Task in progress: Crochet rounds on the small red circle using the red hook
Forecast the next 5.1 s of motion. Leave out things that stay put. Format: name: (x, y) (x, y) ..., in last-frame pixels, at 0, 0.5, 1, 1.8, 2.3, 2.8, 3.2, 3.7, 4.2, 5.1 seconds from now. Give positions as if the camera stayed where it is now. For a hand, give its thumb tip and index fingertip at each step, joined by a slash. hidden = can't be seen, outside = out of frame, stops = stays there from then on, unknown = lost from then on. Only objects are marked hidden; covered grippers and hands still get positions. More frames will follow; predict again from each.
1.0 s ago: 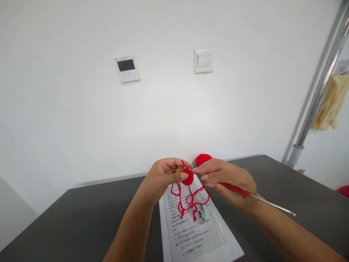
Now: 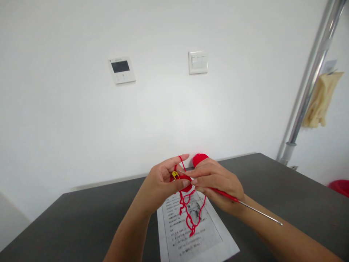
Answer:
red-handled crochet hook: (229, 196) (209, 201) (232, 198) (238, 205) (236, 188) (238, 190) (234, 181) (240, 184) (235, 197) (219, 193)
small red crochet circle with yellow stitch marker: (185, 183) (183, 176) (172, 184) (168, 181) (177, 186) (183, 181) (182, 182) (184, 183) (189, 178) (185, 170)
left hand: (196, 185)/(190, 156) (193, 172)/(185, 150) (180, 178)/(192, 158) (174, 178)/(189, 163) (184, 182)/(187, 166) (188, 176)/(189, 162) (184, 174)/(186, 166) (182, 175)/(186, 166) (186, 174)/(186, 157) (183, 167)/(181, 151)
right hand: (197, 188)/(189, 186) (189, 181)/(188, 186) (200, 189)/(193, 188) (207, 199)/(194, 197) (211, 188)/(205, 185) (202, 184)/(202, 186) (204, 181)/(204, 180) (202, 185)/(204, 187) (197, 185)/(197, 185) (193, 179)/(189, 177)

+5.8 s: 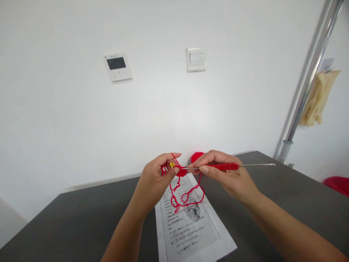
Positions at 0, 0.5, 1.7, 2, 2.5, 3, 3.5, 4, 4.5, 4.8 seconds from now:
red-handled crochet hook: (226, 167) (224, 191) (219, 188) (228, 186) (237, 181) (234, 181) (228, 193) (231, 181) (231, 195) (231, 199)
small red crochet circle with yellow stitch marker: (181, 171) (179, 177) (179, 176) (173, 176) (173, 181) (172, 185) (176, 177) (185, 177) (182, 181) (185, 183)
left hand: (177, 165)/(180, 155) (185, 179)/(186, 164) (188, 175)/(193, 163) (181, 173)/(185, 160) (178, 182)/(185, 171) (177, 186)/(184, 177) (188, 181)/(184, 172) (186, 169)/(190, 170) (191, 179)/(187, 162) (194, 182)/(193, 164)
right hand: (197, 169)/(195, 170) (194, 182)/(189, 182) (191, 181)/(188, 178) (198, 180)/(192, 178) (208, 185)/(203, 184) (206, 186)/(202, 186) (198, 185)/(192, 186) (201, 177)/(199, 177) (197, 184)/(198, 188) (199, 183)/(196, 188)

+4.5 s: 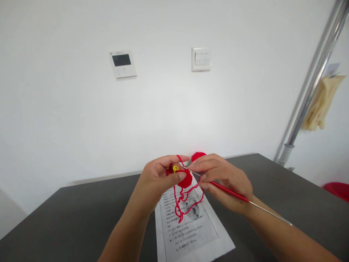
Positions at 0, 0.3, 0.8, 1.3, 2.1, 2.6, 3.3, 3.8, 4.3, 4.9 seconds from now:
red-handled crochet hook: (233, 194) (233, 197) (238, 185) (239, 179) (244, 184) (242, 187) (243, 187) (246, 184) (243, 193) (248, 187)
small red crochet circle with yellow stitch marker: (184, 178) (188, 181) (185, 180) (184, 182) (185, 183) (183, 179) (183, 183) (185, 184) (187, 182) (185, 185)
left hand: (194, 177)/(190, 160) (197, 179)/(195, 162) (191, 177)/(193, 162) (187, 177)/(191, 167) (186, 177)/(189, 166) (183, 174)/(187, 162) (187, 178)/(189, 164) (189, 179)/(190, 166) (193, 180)/(192, 164) (188, 180)/(190, 167)
right hand: (200, 182)/(200, 186) (201, 181)/(199, 185) (205, 183)/(206, 181) (206, 183)/(206, 182) (206, 187)/(207, 191) (204, 182)/(203, 188) (204, 185)/(205, 189) (208, 186)/(209, 189) (207, 185)/(201, 187) (213, 191)/(207, 195)

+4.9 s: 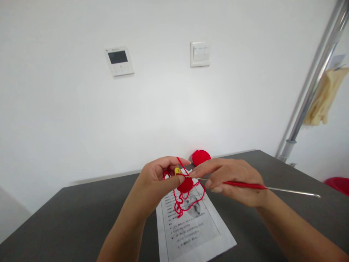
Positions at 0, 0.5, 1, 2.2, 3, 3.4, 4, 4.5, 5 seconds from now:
red-handled crochet hook: (250, 186) (256, 193) (260, 196) (252, 190) (250, 190) (251, 189) (248, 205) (246, 186) (248, 226)
small red crochet circle with yellow stitch marker: (185, 184) (186, 183) (187, 183) (185, 182) (186, 183) (186, 182) (183, 176) stops
left hand: (188, 179)/(190, 166) (187, 175)/(190, 164) (187, 180)/(189, 164) (190, 181)/(188, 166) (188, 178)/(190, 163) (184, 176)/(186, 162) (177, 171)/(187, 163) (183, 175)/(192, 175) (182, 177)/(196, 178)
right hand: (213, 190)/(208, 194) (215, 187)/(208, 195) (216, 189)/(208, 197) (213, 185)/(206, 190) (212, 188)/(205, 190) (212, 189)/(203, 192) (204, 189)/(197, 191) (208, 182)/(204, 187) (201, 196)/(196, 195)

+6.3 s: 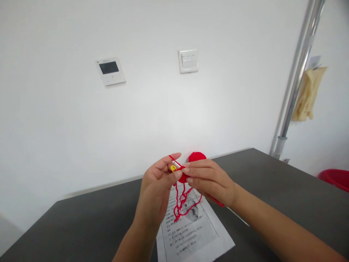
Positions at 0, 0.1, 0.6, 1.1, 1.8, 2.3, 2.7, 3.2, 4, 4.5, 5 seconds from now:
red-handled crochet hook: (214, 199) (208, 195) (207, 190) (214, 175) (214, 185) (210, 196) (197, 198) (211, 192) (217, 181) (221, 194) (223, 191)
small red crochet circle with yellow stitch marker: (182, 175) (183, 172) (172, 166) (174, 165) (174, 174) (176, 180) (177, 173) (168, 185) (159, 187) (175, 185) (176, 184)
left hand: (184, 170)/(180, 156) (183, 168)/(180, 155) (167, 162)/(168, 148) (170, 164)/(173, 155) (177, 173)/(177, 161) (181, 176)/(177, 154) (181, 169)/(174, 148) (174, 180)/(184, 159) (166, 185)/(177, 166) (183, 181)/(182, 162) (178, 177)/(179, 161)
right hand: (192, 184)/(184, 183) (190, 180)/(183, 180) (185, 178)/(179, 176) (189, 171)/(185, 172) (190, 179)/(182, 179) (185, 185)/(177, 185) (180, 180)/(178, 185) (184, 188)/(177, 188) (197, 186)/(188, 187) (192, 188)/(185, 192) (193, 186)/(188, 190)

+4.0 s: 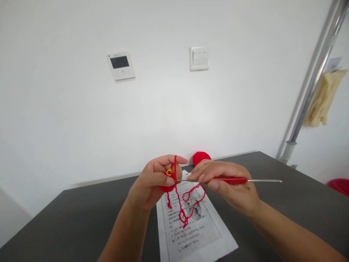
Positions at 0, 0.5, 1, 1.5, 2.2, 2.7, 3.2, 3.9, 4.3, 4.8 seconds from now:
red-handled crochet hook: (230, 180) (233, 193) (235, 191) (236, 188) (243, 181) (248, 182) (250, 183) (258, 192) (254, 211) (259, 212)
small red crochet circle with yellow stitch marker: (168, 183) (184, 182) (184, 181) (184, 182) (186, 187) (187, 189) (189, 190) (189, 186) (187, 179) (189, 178)
left hand: (176, 181)/(186, 164) (192, 178)/(191, 159) (187, 174)/(188, 159) (187, 176)/(187, 159) (188, 180)/(189, 164) (189, 182)/(191, 165) (190, 181)/(193, 166) (188, 177)/(190, 161) (184, 174)/(191, 160) (187, 173)/(184, 154)
right hand: (208, 184)/(199, 185) (201, 186)/(195, 189) (203, 184)/(198, 188) (204, 184)/(198, 187) (212, 186)/(207, 190) (217, 188)/(213, 194) (218, 188)/(215, 195) (219, 189)/(214, 199) (212, 194)/(203, 199) (213, 191)/(205, 196)

